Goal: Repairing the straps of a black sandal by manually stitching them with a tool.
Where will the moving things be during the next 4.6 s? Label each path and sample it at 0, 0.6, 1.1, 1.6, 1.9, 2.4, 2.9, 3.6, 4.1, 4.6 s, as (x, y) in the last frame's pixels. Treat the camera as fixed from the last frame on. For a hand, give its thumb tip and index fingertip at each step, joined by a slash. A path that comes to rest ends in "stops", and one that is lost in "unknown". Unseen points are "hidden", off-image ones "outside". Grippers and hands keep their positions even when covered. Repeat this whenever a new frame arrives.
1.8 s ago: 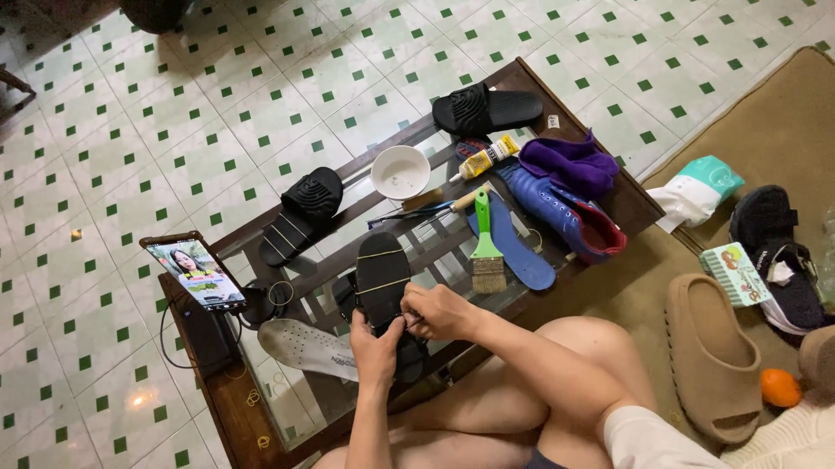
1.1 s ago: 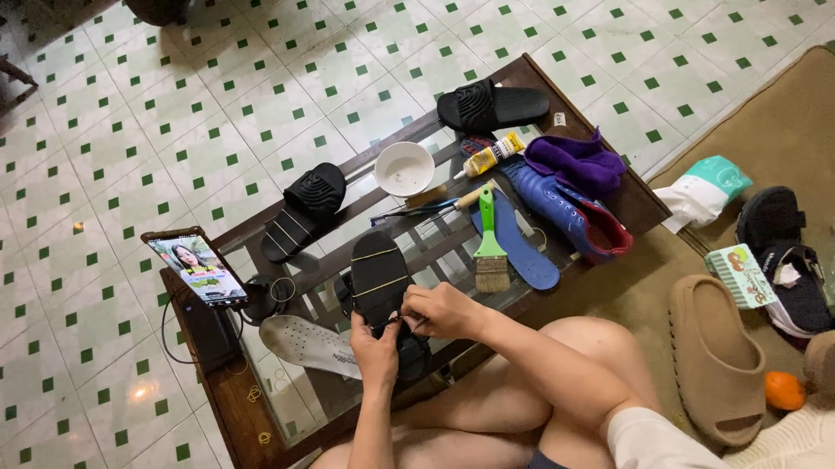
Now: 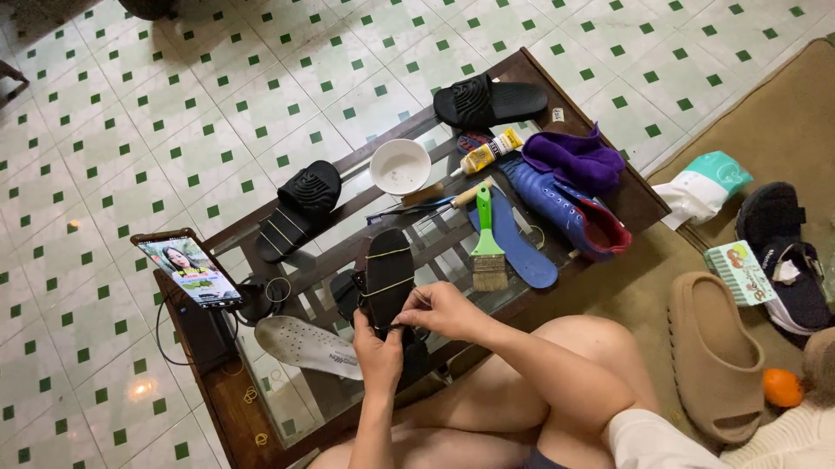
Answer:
black strap sandal with rubber bands: (391, 297) (390, 294) (387, 295) (382, 297) (387, 295) (390, 294) (384, 292) (376, 295) (358, 294) (353, 295)
thin metal stitching tool: (421, 300) (422, 300) (422, 308) (416, 305) (416, 307) (421, 297) (418, 289) (421, 295) (436, 285) (391, 312)
left hand: (399, 315)/(384, 306) (398, 313)/(382, 299) (395, 311)/(381, 300) (396, 313)/(374, 293) (393, 313)/(381, 297) (401, 321)/(382, 294) (391, 315)/(371, 290) (380, 323)/(372, 292) (365, 321)/(357, 299) (363, 321)/(339, 297)
right hand: (398, 318)/(404, 321) (404, 316)/(399, 308) (409, 309)/(409, 304) (409, 304)/(400, 301) (395, 313)/(400, 313) (398, 300)/(404, 308) (395, 298)/(395, 300) (437, 303)/(422, 296) (456, 285)/(443, 280) (399, 315)/(404, 311)

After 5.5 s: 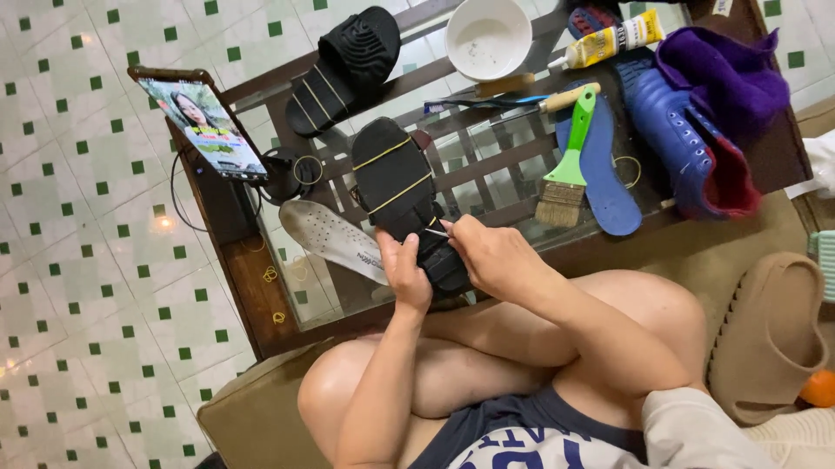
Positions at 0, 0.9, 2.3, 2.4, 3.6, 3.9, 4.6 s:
black strap sandal with rubber bands: (407, 203) (411, 205) (415, 208) (415, 208) (425, 211) stops
thin metal stitching tool: (440, 233) (442, 233) (455, 247) (455, 247) (477, 242) stops
left hand: (414, 233)/(389, 201) (426, 233)/(398, 202) (422, 233)/(402, 207) (426, 233)/(405, 206) (432, 241)/(418, 220) (434, 237)/(415, 216) (439, 231)/(424, 217)

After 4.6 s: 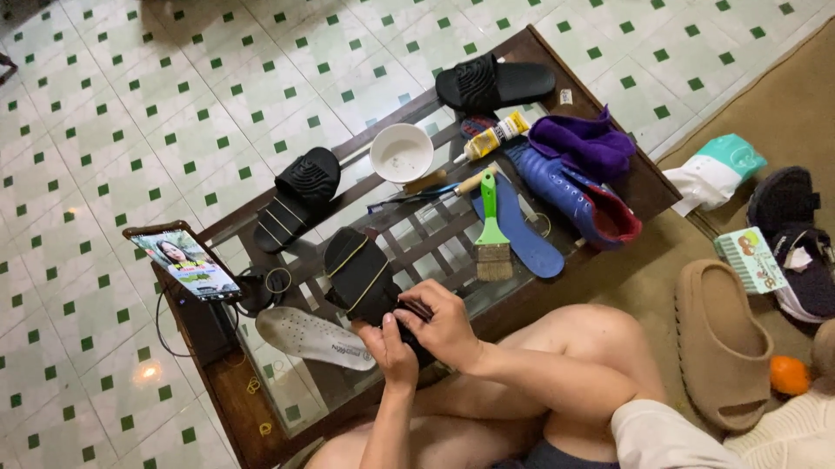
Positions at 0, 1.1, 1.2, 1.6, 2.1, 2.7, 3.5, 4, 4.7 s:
black strap sandal with rubber bands: (369, 292) (372, 291) (372, 292) (373, 291) (372, 291) (374, 290) (382, 284) stops
thin metal stitching tool: (415, 307) (421, 303) (421, 302) (422, 300) (424, 304) (421, 303) (424, 285) stops
left hand: (387, 307)/(374, 299) (389, 317)/(368, 300) (390, 311)/(376, 298) (388, 311)/(372, 295) (386, 317)/(372, 297) (391, 308)/(387, 306) (401, 306)/(382, 294) (404, 304)/(376, 285) (407, 303)/(379, 281)
right hand: (398, 306)/(399, 299) (400, 308)/(401, 303) (400, 309)/(401, 302) (402, 308)/(403, 301) (401, 306)/(408, 309) (401, 307)/(403, 305) (399, 295)/(410, 287) (408, 290)/(415, 291) (406, 291)/(413, 296)

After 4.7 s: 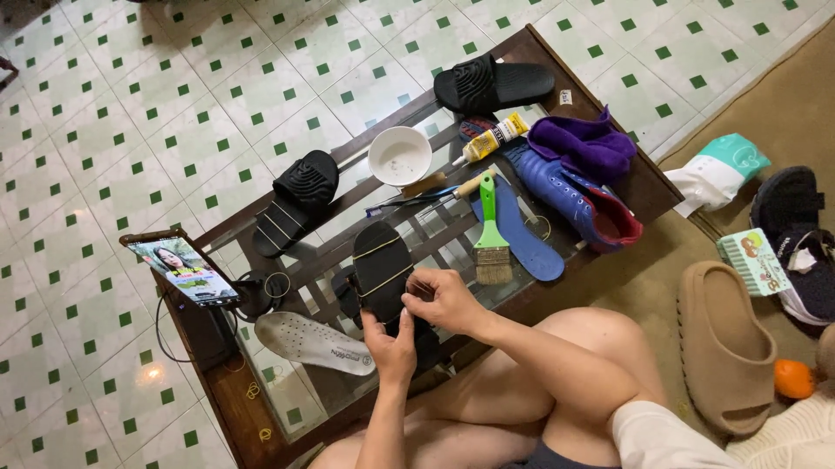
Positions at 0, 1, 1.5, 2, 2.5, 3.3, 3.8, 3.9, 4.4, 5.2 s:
thin metal stitching tool: (423, 292) (425, 286) (427, 280) (425, 283) (411, 308) (420, 294) (433, 278) (428, 282) (422, 289) (412, 299)
left hand: (406, 307)/(378, 285) (369, 311)/(365, 285) (359, 313)/(362, 285) (386, 312)/(374, 288) (387, 310)/(365, 290) (375, 316)/(369, 289) (379, 312)/(368, 285) (387, 311)/(370, 284) (395, 311)/(375, 295) (386, 311)/(356, 287)
right hand: (404, 295)/(412, 300) (404, 286)/(405, 298) (405, 285)/(408, 295) (401, 290)/(406, 300) (399, 308)/(394, 310) (398, 306)/(410, 298) (411, 281)/(408, 280) (405, 284)/(404, 281) (402, 295)/(402, 295) (401, 305)/(400, 303)

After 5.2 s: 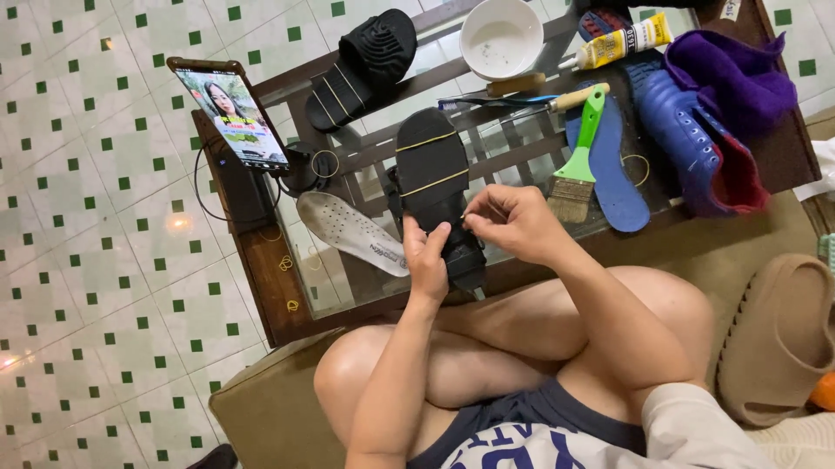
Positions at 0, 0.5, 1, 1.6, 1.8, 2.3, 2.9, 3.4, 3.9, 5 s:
thin metal stitching tool: (485, 215) (480, 223) (483, 217) (482, 217) (487, 215) (478, 223) (473, 225) (472, 222) (495, 214) (515, 198)
left hand: (448, 221)/(419, 187) (430, 221)/(412, 191) (446, 215)/(423, 203) (444, 221)/(425, 192) (426, 227)/(417, 193) (428, 227)/(420, 195) (437, 228)/(421, 198) (436, 224)/(426, 195) (446, 226)/(433, 191) (453, 204)/(423, 193)
right hand: (472, 218)/(470, 216) (472, 226)/(480, 228) (468, 217)/(466, 212) (467, 216)/(465, 212) (471, 211)/(469, 211) (457, 218)/(457, 218) (451, 218)/(453, 220) (451, 217)/(453, 217) (481, 206)/(475, 201) (516, 202)/(499, 187)

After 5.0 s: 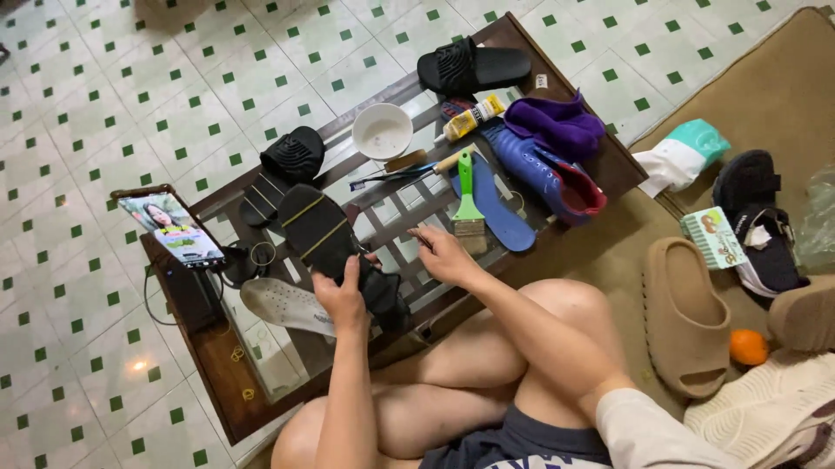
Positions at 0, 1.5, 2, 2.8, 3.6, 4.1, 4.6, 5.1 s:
black strap sandal with rubber bands: (337, 253) (342, 254) (341, 269) (346, 259) (347, 259) (329, 258) (337, 261) (341, 262)
thin metal stitching tool: (421, 241) (388, 251) (386, 259) (382, 273) (378, 271) (368, 303) (376, 281) (381, 271)
left hand: (363, 254)/(340, 252) (333, 277)/(331, 255) (325, 290)/(315, 284) (361, 276)/(339, 262) (348, 285)/(337, 265) (352, 277)/(336, 266) (360, 282)/(332, 267) (365, 284)/(334, 267)
right hand: (422, 244)/(407, 236) (370, 263)/(367, 258) (352, 278)/(361, 282) (368, 273)/(369, 273) (366, 270)/(363, 268) (365, 284)/(362, 286) (374, 282)/(361, 279) (372, 272)/(362, 270)

